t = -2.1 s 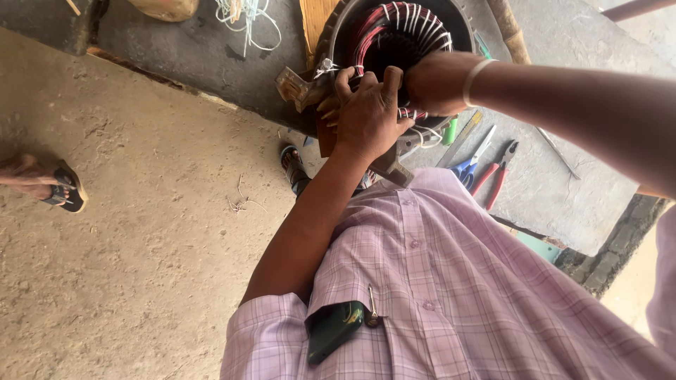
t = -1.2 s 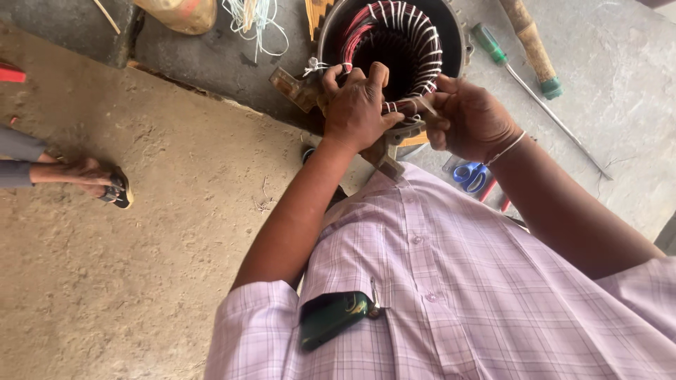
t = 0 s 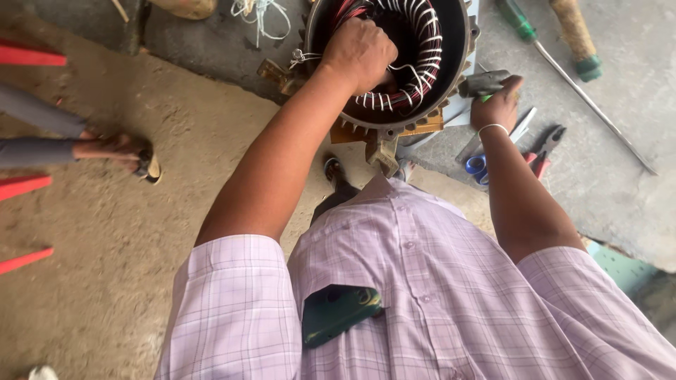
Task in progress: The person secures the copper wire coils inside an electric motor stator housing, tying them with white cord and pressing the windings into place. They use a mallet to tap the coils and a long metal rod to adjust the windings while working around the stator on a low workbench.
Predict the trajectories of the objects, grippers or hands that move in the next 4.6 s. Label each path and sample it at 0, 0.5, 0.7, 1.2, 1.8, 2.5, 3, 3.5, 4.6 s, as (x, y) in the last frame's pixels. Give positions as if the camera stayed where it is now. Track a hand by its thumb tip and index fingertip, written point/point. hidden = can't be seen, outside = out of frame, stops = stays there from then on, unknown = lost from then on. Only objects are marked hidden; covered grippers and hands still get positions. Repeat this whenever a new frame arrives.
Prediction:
green-handled mallet: (484, 89) (451, 126) (463, 143) (434, 117) (484, 26) (498, 11) (407, 46) (528, 102) (473, 100)
white tying cord: (407, 70) (434, 66) (440, 65) (434, 62) (420, 115) (439, 127) (445, 127) (440, 124) (407, 107)
left hand: (376, 61)/(374, 64) (408, 47)/(407, 57) (413, 45)/(409, 60) (410, 39)/(407, 52) (420, 146)/(417, 149) (430, 166)/(432, 162) (434, 169)/(437, 165) (431, 159)/(434, 160) (410, 136)/(408, 138)
right hand: (476, 95)/(509, 75) (453, 162)/(456, 156) (441, 163)/(441, 145) (441, 142)/(444, 139) (444, 82)/(458, 73) (483, 11)/(470, 37) (418, 75)/(458, 76) (472, 95)/(487, 96) (499, 58)/(515, 40)

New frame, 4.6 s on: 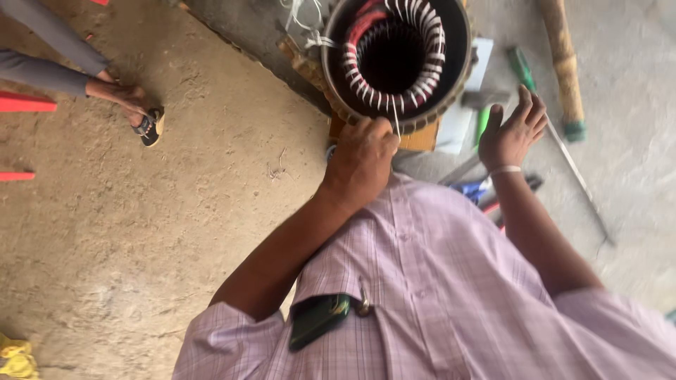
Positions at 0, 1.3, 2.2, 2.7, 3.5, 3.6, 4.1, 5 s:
motor stator housing with copper coils: (397, 59) (406, 57) (413, 59) (412, 58) (416, 56) (414, 57) (408, 57) (403, 63)
white tying cord: (397, 118) (414, 124) (419, 128) (426, 132) (424, 128) (424, 128) (417, 124) (424, 124)
left hand: (393, 145)/(392, 147) (412, 118)/(400, 80) (422, 119)/(405, 56) (422, 117)/(403, 51) (423, 115)/(407, 55) (422, 115)/(407, 57) (420, 117)/(397, 54) (410, 117)/(407, 98)
right hand: (497, 104)/(514, 91) (416, 90)/(434, 101) (420, 92)/(431, 98) (429, 103)/(443, 104) (434, 103)/(453, 99) (436, 107)/(451, 106) (394, 56)/(411, 47) (442, 158)/(430, 148)

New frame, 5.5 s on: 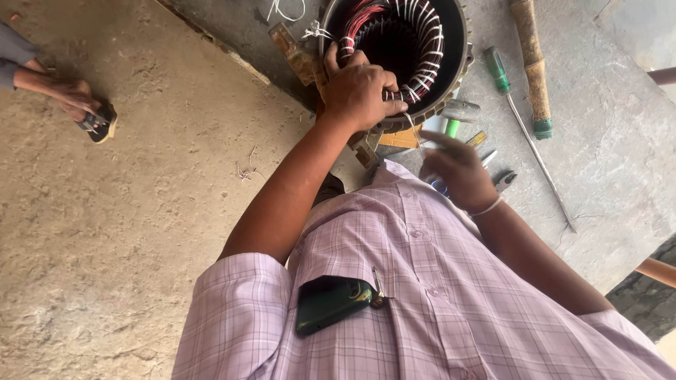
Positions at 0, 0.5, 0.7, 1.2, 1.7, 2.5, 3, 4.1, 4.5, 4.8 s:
motor stator housing with copper coils: (393, 55) (398, 51) (399, 52) (406, 51) (407, 52) (405, 46) (395, 59) (389, 55) stops
white tying cord: (412, 122) (418, 117) (426, 122) (433, 126) (436, 129) (436, 117) (422, 90) (421, 98) (411, 110) (419, 102)
left hand: (409, 108)/(390, 94) (415, 108)/(397, 93) (419, 108)/(401, 94) (425, 109)/(405, 85) (427, 108)/(407, 85) (432, 106)/(408, 89) (412, 107)/(392, 90) (398, 95)/(398, 83) (399, 82)/(403, 84) (399, 84)/(398, 85)
right hand: (433, 154)/(422, 139) (409, 78)/(420, 80) (434, 76)/(438, 75) (435, 86)/(449, 81) (430, 88)/(443, 89) (441, 110)/(445, 112) (458, 71)/(430, 87) (445, 118)/(426, 100) (430, 144)/(415, 128) (441, 131)/(426, 117)

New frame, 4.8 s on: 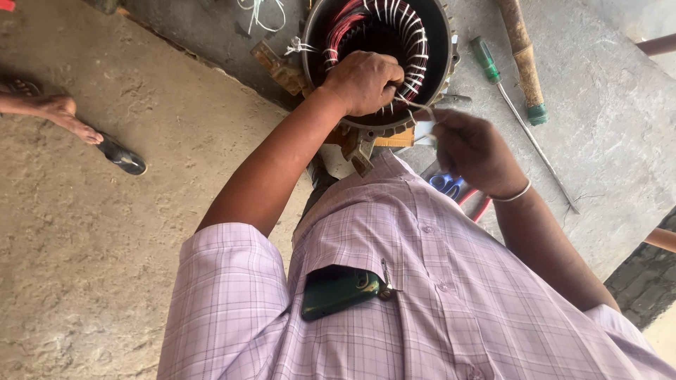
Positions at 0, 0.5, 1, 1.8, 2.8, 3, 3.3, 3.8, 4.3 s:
white tying cord: (414, 104) (429, 98) (427, 126) (414, 95) (413, 98) (425, 95) (434, 87) (437, 88) (424, 53)
left hand: (392, 86)/(391, 86) (396, 84)/(391, 82) (412, 98)/(393, 101) (418, 103)/(400, 90) (418, 102)/(396, 91) (416, 102)/(397, 90) (413, 105)/(394, 95) (419, 91)/(418, 82) (358, 67)/(350, 69)
right hand: (440, 134)/(423, 121) (458, 116)/(443, 116) (456, 162)/(443, 155) (429, 93)/(434, 91) (419, 96)/(422, 97) (437, 81)/(435, 96) (463, 81)/(441, 103) (463, 71)/(466, 90) (422, 126)/(453, 117)

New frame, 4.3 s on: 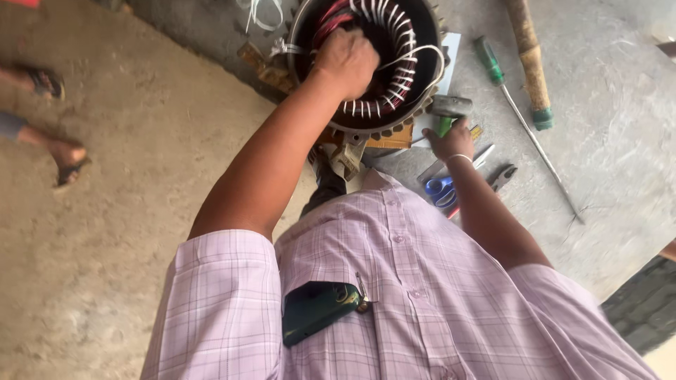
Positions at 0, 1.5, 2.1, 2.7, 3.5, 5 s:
green-handled mallet: (448, 113) (551, 86) outside (390, 78) (391, 75) (488, 111)
white tying cord: (429, 51) (429, 102) (450, 122) (453, 127) (458, 132) (406, 131)
left hand: (358, 65)/(350, 67) (434, 122)/(425, 130) (477, 171)/(473, 171) (486, 194)/(489, 190) (492, 172)/(491, 168) (397, 159)/(422, 139)
right hand: (428, 127)/(462, 118) (509, 118)/(516, 101) (402, 36)/(433, 16) (403, 106)/(442, 93) (411, 94)/(441, 79) (486, 26)/outside

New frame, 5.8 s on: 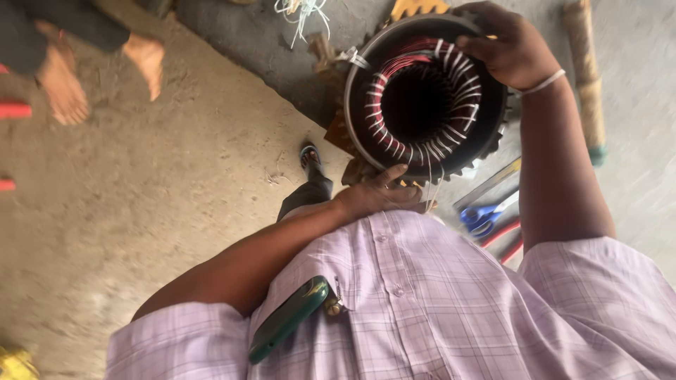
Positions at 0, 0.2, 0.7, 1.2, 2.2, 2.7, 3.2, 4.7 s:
motor stator housing with copper coils: (423, 99) (423, 113) (406, 133) (414, 129) (415, 122) (411, 127) (416, 133) (407, 131)
white tying cord: (434, 177) (434, 177) (375, 182) (376, 184) (385, 178) (372, 189) (386, 198) (370, 230)
left hand: (397, 182)/(424, 188) (362, 180)/(380, 194) (359, 221)/(360, 217) (398, 148)/(400, 154) (402, 161)/(401, 158) (384, 172)/(384, 161) (393, 187)/(394, 169) (387, 180)/(390, 163)
right hand: (461, 45)/(455, 20) (480, 82)/(486, 55) (382, 193)/(382, 181) (384, 199)/(378, 196) (390, 189)/(388, 186) (385, 200)/(383, 196) (407, 187)/(419, 176) (386, 260)/(367, 242)

